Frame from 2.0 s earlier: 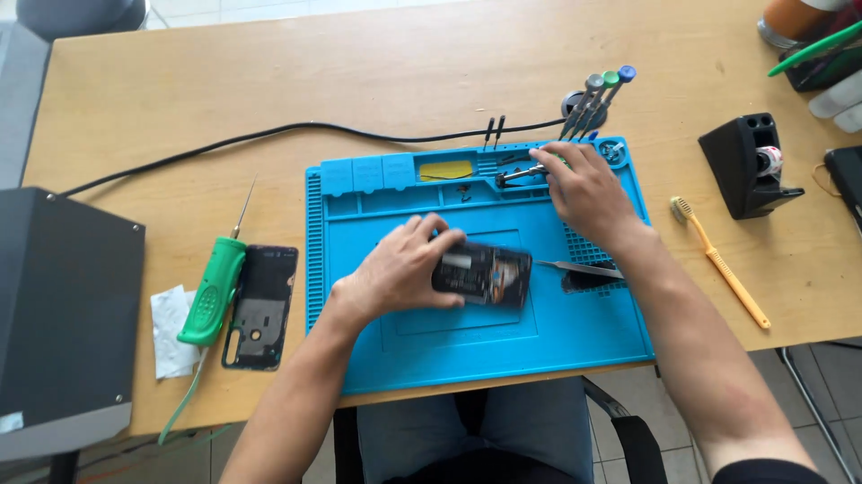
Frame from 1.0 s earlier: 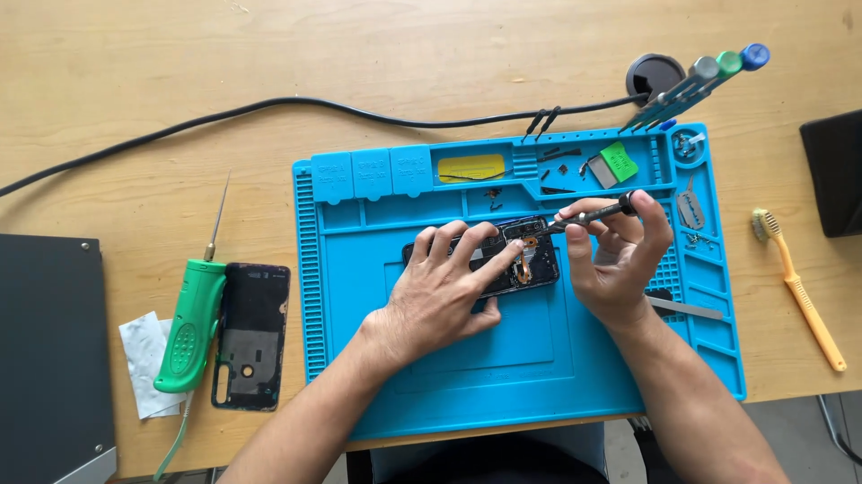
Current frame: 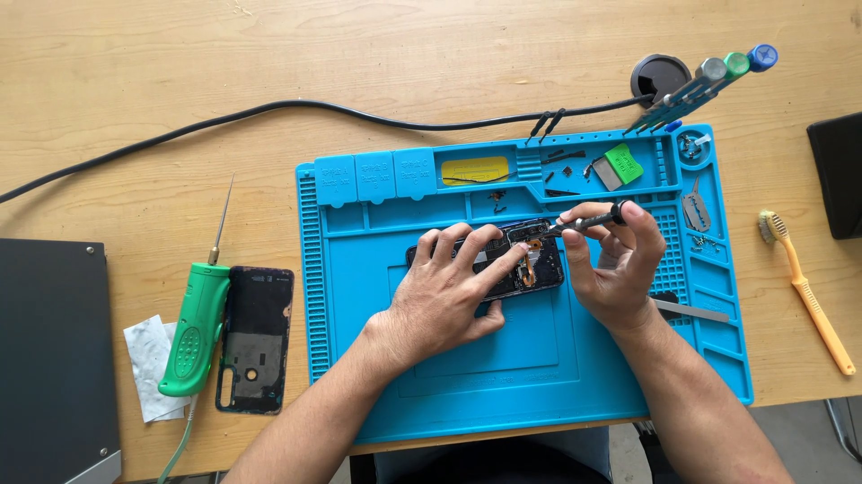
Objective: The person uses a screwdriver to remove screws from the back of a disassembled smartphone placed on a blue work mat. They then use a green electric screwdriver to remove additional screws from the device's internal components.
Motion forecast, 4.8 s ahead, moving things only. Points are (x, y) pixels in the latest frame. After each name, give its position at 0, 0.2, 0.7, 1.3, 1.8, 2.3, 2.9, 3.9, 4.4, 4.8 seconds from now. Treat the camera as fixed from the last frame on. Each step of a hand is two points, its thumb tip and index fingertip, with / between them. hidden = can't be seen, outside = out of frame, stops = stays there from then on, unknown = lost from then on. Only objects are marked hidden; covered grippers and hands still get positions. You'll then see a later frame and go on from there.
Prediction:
gray precision screwdriver with black cap: (585, 223) (578, 221) (555, 217) (571, 216) (559, 215) (557, 218) (542, 214) (556, 209) (562, 212) (563, 211)
left hand: (486, 308)/(522, 250) (486, 308)/(521, 250) (486, 307)/(521, 249) (486, 308)/(520, 248) (486, 307)/(520, 248) (494, 309)/(519, 247) (512, 310)/(522, 247) (511, 310)/(522, 249) (509, 309)/(530, 249) (502, 304)/(525, 254)
right hand: (568, 236)/(630, 203) (553, 235)/(609, 199) (542, 234)/(574, 191) (549, 235)/(597, 191) (540, 231)/(580, 185) (542, 239)/(574, 196) (530, 238)/(537, 188) (543, 237)/(565, 190) (541, 241)/(571, 199) (544, 229)/(583, 184)

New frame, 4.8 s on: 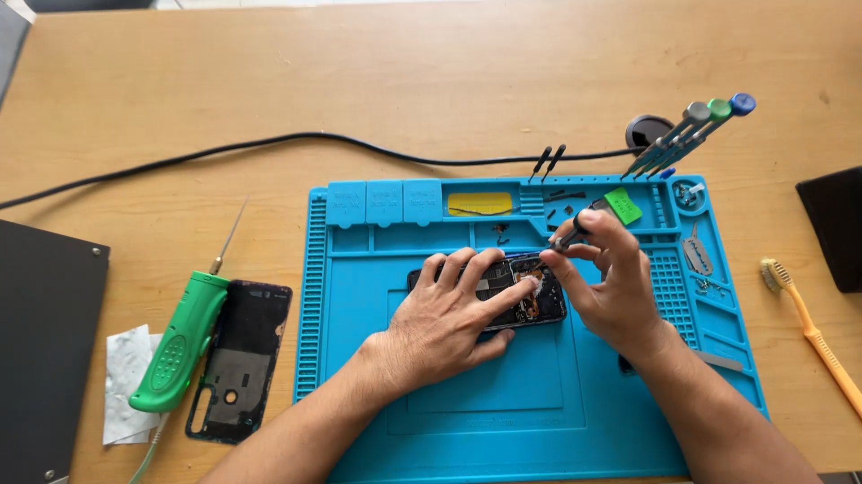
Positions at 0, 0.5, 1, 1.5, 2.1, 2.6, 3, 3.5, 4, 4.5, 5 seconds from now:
right hand: (550, 258)/(587, 209) (556, 255)/(595, 202) (556, 253)/(601, 202) (555, 254)/(601, 201) (558, 253)/(599, 200) (559, 255)/(602, 206) (558, 256)/(606, 203) (564, 251)/(599, 190) (554, 256)/(596, 196) (550, 258)/(599, 190) (554, 257)/(603, 193)

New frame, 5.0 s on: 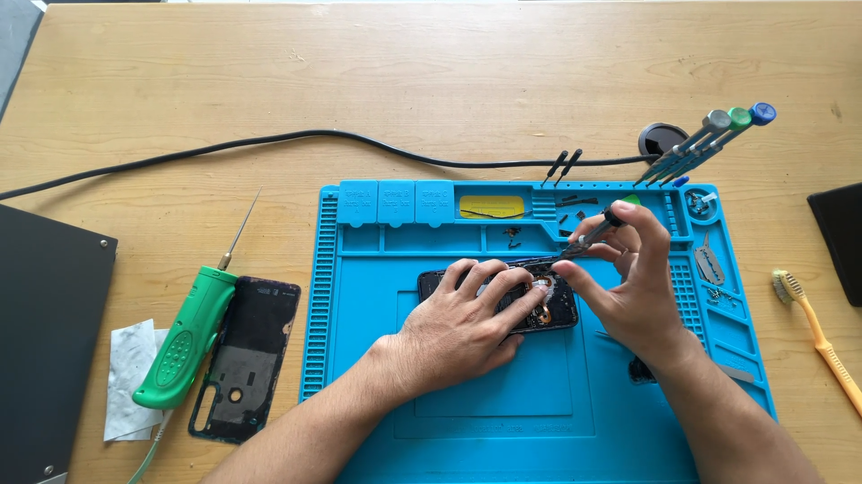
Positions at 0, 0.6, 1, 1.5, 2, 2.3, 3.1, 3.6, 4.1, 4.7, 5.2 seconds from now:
gray precision screwdriver with black cap: (587, 239) (582, 239) (582, 239) (592, 239) (585, 240) (583, 237) (618, 222) (586, 240) (590, 241) (594, 241) (779, 216)
right hand: (568, 262)/(622, 198) (572, 259)/(619, 199) (572, 259)/(616, 196) (571, 259)/(622, 197) (573, 257)/(620, 199) (577, 255)/(619, 192) (589, 257)/(654, 171) (569, 270)/(620, 200) (572, 272)/(624, 205) (573, 270)/(635, 208) (743, 243)/(746, 223)

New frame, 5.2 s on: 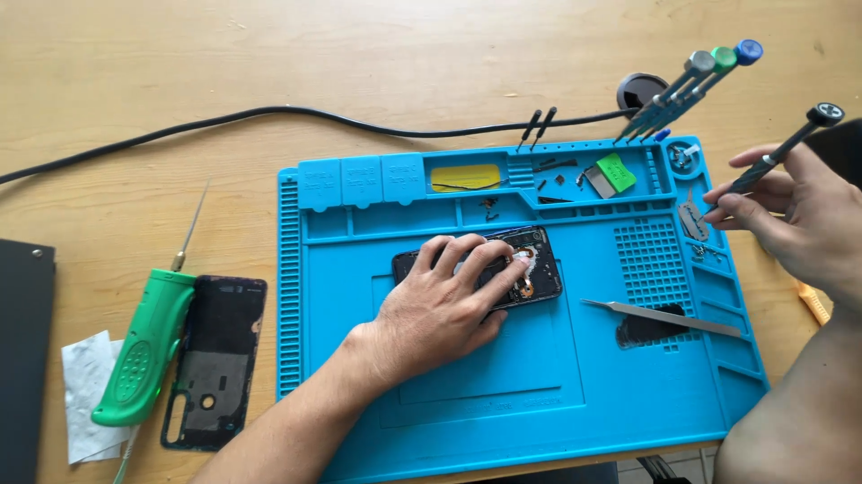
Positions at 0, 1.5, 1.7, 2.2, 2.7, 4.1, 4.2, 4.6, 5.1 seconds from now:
opened black smartphone: (482, 273) (569, 345) (569, 345) (508, 277) (474, 313) (463, 314) (465, 314) (470, 313) (479, 312)
gray precision screwdriver with black cap: (765, 164) (740, 135) (777, 144) (662, 160) (555, 252) stops
black and silver motherboard cover plate: (533, 265) (533, 265) (533, 265) (533, 265) (526, 322) (523, 325) (522, 325) (528, 325) (544, 317)
left hand: (500, 312)/(524, 262) (540, 453)/(552, 438) (557, 440)/(567, 432) (515, 319)/(488, 213) (469, 357)/(493, 269) (482, 357)/(482, 280) (482, 355)/(486, 278) (481, 354)/(491, 276) (481, 358)/(495, 270)
right hand: (728, 196)/(731, 175) (715, 137)/(721, 131) (724, 148)/(736, 131) (635, 188)/(640, 155) (534, 330)/(533, 281) (479, 355)/(506, 329) (479, 355)/(505, 329) (485, 356)/(520, 330) (524, 355)/(531, 299)

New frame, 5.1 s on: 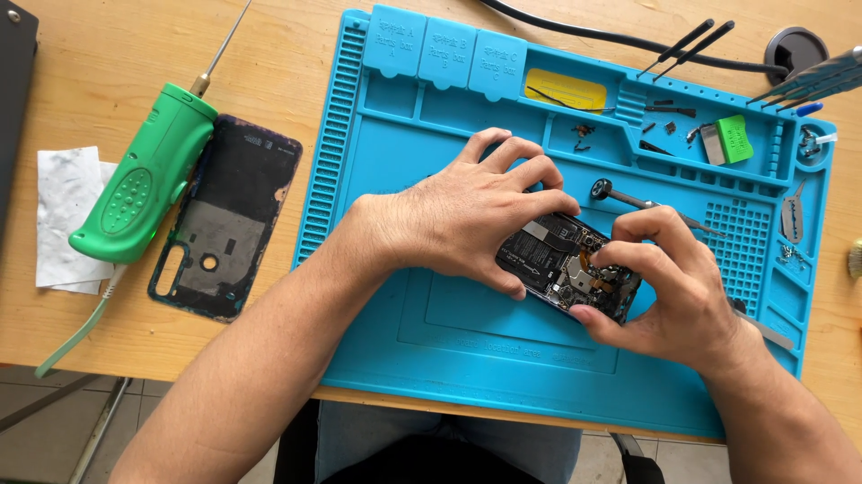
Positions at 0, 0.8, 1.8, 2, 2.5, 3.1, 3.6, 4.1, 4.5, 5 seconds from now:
opened black smartphone: (541, 253) (538, 248) (547, 254) (525, 267) (525, 267) (525, 267) (520, 267) (439, 307) stops
black and silver motherboard cover plate: (602, 278) (718, 256) (716, 224) (712, 215) (681, 188) (680, 231) stops
green corded electric tool with thin metal tip: (144, 175) (144, 175) (144, 175) (144, 175) (144, 143) (618, 461) (692, 426) (660, 371) (666, 377) (656, 381)
left hand: (520, 302)/(571, 212) (522, 299)/(576, 207) (532, 303)/(566, 211) (510, 270)/(511, 182) (166, 115)/(161, 88) outside/(616, 418) (518, 315)/(541, 229) (532, 396)/(544, 343) (601, 351)/(623, 314) (590, 345)/(617, 305)
right hand: (572, 311)/(604, 254) (753, 222)/(738, 186) (755, 189)/(719, 171) (704, 178)/(681, 166) (654, 179)/(652, 153) outside/(591, 365) (660, 450)/(678, 379) (630, 394)/(656, 331) (626, 387)/(651, 333) (621, 385)/(646, 334)

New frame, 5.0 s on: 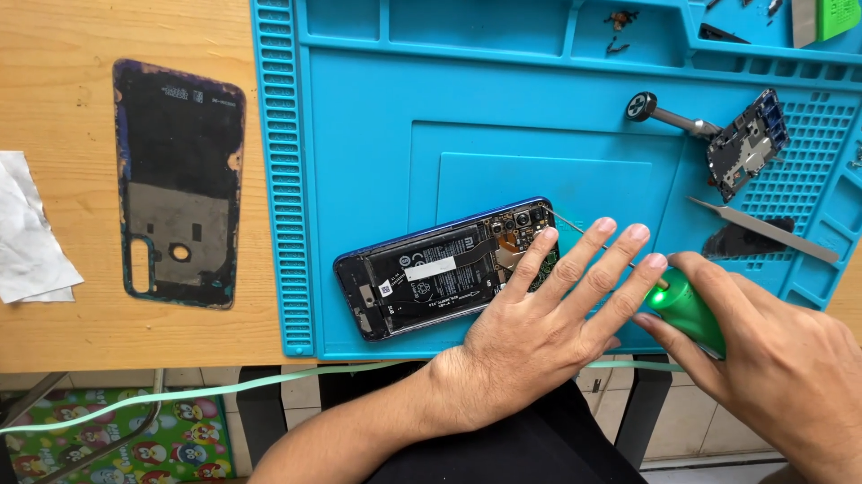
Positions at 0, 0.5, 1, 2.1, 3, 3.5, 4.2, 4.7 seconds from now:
green corded electric tool with thin metal tip: (687, 311) (682, 314) (701, 305) (734, 312) (739, 323) (731, 321) (689, 295) (743, 283)
left hand: (624, 299)/(659, 258) (631, 301)/(660, 257) (636, 324)/(660, 281) (618, 307)/(650, 260) (614, 321)/(655, 258) (621, 332)/(656, 262) (615, 330)/(657, 262) (623, 330)/(661, 260)
right hand: (649, 320)/(682, 266) (645, 322)/(681, 269) (658, 321)/(691, 255) (678, 318)/(718, 261) (689, 321)/(751, 274) (679, 309)/(759, 288) (644, 301)/(691, 262) (690, 291)/(736, 236)

